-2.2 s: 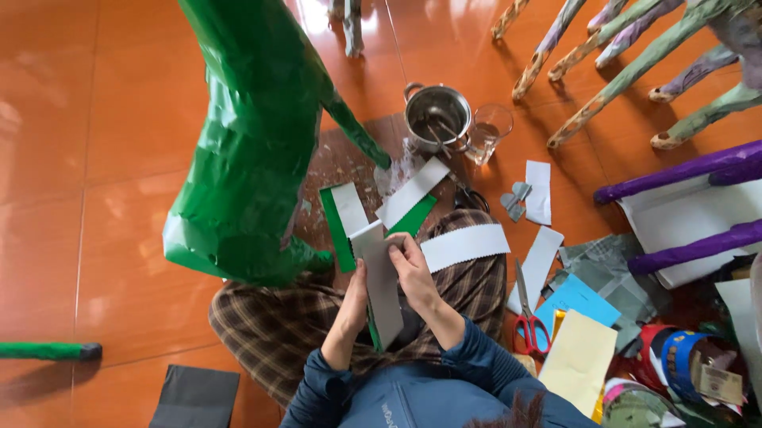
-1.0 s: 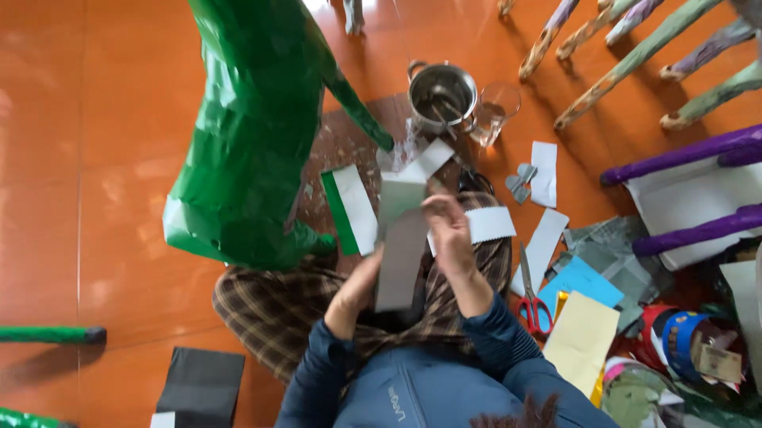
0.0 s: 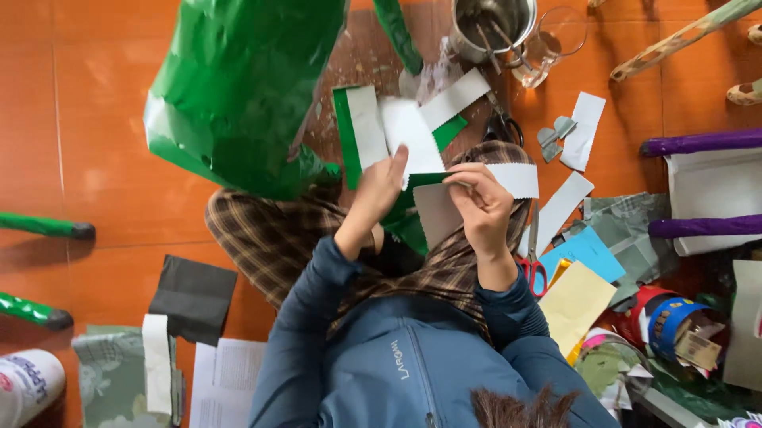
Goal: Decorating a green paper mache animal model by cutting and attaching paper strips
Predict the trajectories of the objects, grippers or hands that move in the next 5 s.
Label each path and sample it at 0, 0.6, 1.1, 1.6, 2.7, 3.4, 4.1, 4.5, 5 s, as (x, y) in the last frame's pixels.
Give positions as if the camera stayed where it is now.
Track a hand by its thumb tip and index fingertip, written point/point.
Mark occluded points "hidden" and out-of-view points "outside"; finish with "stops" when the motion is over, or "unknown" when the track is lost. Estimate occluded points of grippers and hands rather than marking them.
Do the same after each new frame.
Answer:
green and white paper strip: (423, 178) (434, 173) (425, 188) (375, 198) (419, 227) (401, 210) (396, 213) (400, 226) (401, 240)
red-handled scissors: (532, 256) (532, 256) (532, 256) (532, 256) (532, 256) (532, 256) (536, 257) (532, 264) (477, 284)
left hand: (406, 149)/(406, 158) (426, 171)/(428, 155) (418, 169)/(423, 165) (369, 165)/(402, 170) (409, 203)/(439, 181) (387, 166)/(402, 145) (396, 179)/(405, 156) (415, 195)/(419, 181) (414, 226)/(434, 219)
right hand: (448, 186)/(444, 185) (451, 170)/(446, 164) (436, 163)/(432, 161) (370, 256)/(374, 262) (429, 190)/(430, 195) (398, 238)/(403, 213) (524, 273)/(544, 255) (520, 269)/(514, 251) (503, 319)/(463, 307)

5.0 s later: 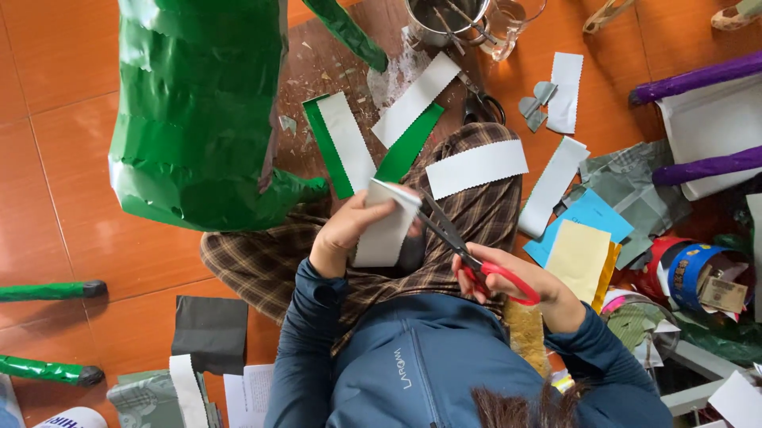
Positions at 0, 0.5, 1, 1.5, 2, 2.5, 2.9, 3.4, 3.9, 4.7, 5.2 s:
green and white paper strip: (386, 224) (395, 227) (395, 217) (383, 177) (383, 194) (370, 210) (386, 223) (365, 192) (420, 179) (407, 184) (405, 158)
curled green and white paper pieces: hidden hidden hidden hidden hidden hidden hidden hidden hidden (563, 140) (582, 122)
red-handled scissors: (464, 253) (456, 230) (445, 186) (397, 229) (382, 254) (449, 238) (444, 231) (533, 243) (537, 285) stops
left hand: (395, 208)/(415, 197) (413, 212)/(425, 216) (414, 193)/(419, 153) (357, 170)/(376, 180) (387, 186)/(385, 175) (377, 201)/(383, 186) (385, 221)/(398, 217) (375, 180)/(375, 173) (422, 169)/(414, 163) (404, 177)/(412, 163) (393, 178)/(403, 156)
right hand: (496, 283)/(459, 279) (451, 250)/(453, 246) (419, 191)/(429, 163) (413, 222)/(392, 213) (398, 250)/(383, 239) (473, 257)/(439, 254) (468, 228)/(432, 242) (524, 241)/(535, 238) (434, 189)/(437, 175) (592, 140)/(586, 143) (446, 219)/(440, 205)

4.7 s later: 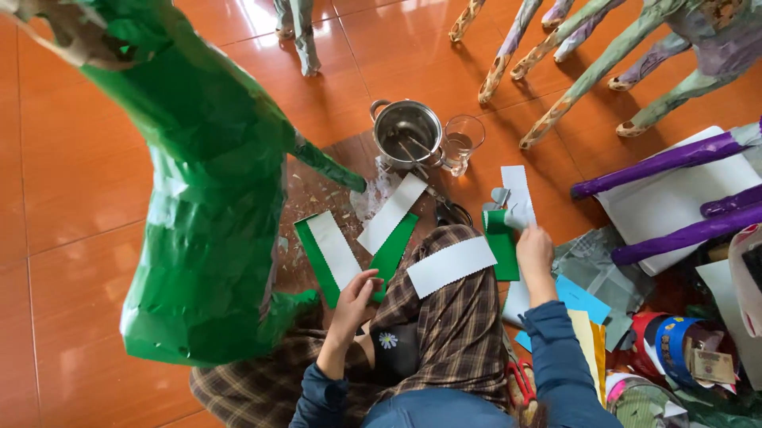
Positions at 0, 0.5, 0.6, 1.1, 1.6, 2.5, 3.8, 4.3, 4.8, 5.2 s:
green and white paper strip: (374, 289) (369, 267) (354, 269) (349, 263) (351, 276) (355, 263) (355, 265) (345, 255) (364, 272) (335, 272)
curled green and white paper pieces: (504, 235) (526, 229) stops
thin glue spreading stick: (412, 158) (412, 158) (412, 158) (412, 158) (386, 147) (403, 266) (368, 279) (367, 297) (394, 227) (415, 174)
left hand: (370, 283)/(376, 270) (361, 285)/(367, 264) (353, 280)/(352, 268) (346, 271)/(346, 262) (350, 289)/(352, 290) (354, 270)/(345, 266) (355, 272)/(357, 271) (339, 262)/(340, 266) (351, 273)/(356, 270) (339, 282)/(343, 282)
right hand: (525, 233)/(522, 236) (402, 312)/(394, 300) (450, 367)/(463, 356) (563, 403)/(536, 399) (400, 158)/(396, 153) (423, 269)/(409, 258) (400, 297)/(385, 289) (404, 318)/(392, 306) (433, 281)/(418, 266) (424, 208)/(416, 182)

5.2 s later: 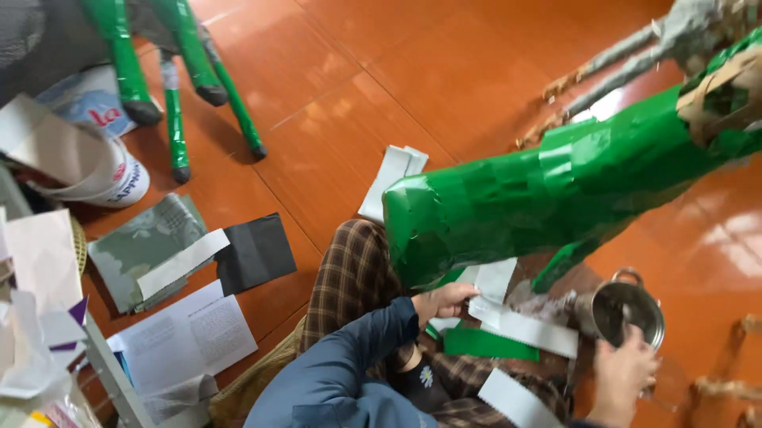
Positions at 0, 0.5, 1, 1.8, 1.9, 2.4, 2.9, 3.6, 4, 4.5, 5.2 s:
green and white paper strip: (488, 283) (528, 300) (560, 326) (685, 196) (680, 192) (667, 188) (682, 182) (690, 168) (676, 166) (696, 167) hidden
thin glue spreading stick: (626, 321) (636, 350) stops
left hand: (482, 291)/(482, 294) (515, 307)/(527, 280) (495, 314)/(505, 308) (689, 95)/(702, 106) (688, 102)/(694, 112) (677, 111)/(688, 107) (703, 125)/(721, 127) (650, 109)/(690, 99) (679, 101)/(689, 128) (673, 123)/(650, 136) (476, 371)/(481, 370)
right hand: (597, 345)/(619, 326) (537, 334)/(534, 322) (596, 326)/(605, 320) (744, 213)/(734, 229) (740, 211)/(729, 225) (717, 205)/(711, 216) (750, 192)/(753, 181) (754, 214)/(761, 217) (738, 186)/(742, 189) outside/(755, 191) (490, 326)/(502, 333)

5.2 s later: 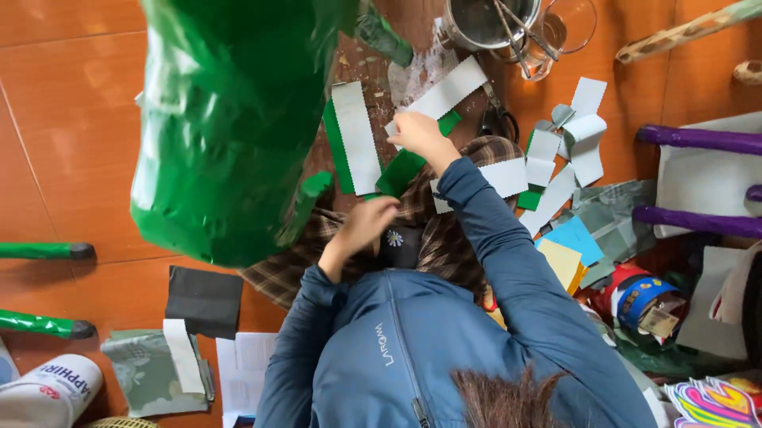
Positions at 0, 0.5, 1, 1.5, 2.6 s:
white paper strip with zigzag edges: (498, 180) (482, 158) (469, 121) (365, 127) (373, 128)
thin glue spreading stick: (512, 42) (504, 6) outside outside (401, 176)
left hand: (393, 212)/(399, 202) (458, 163)/(446, 146) (425, 141)/(423, 138) (355, 151)/(357, 145) (363, 134)/(363, 130)
right hand: (388, 140)/(404, 132) (486, 50)/(486, 49) outside (508, 36)/(505, 19) (436, 198)/(423, 184)

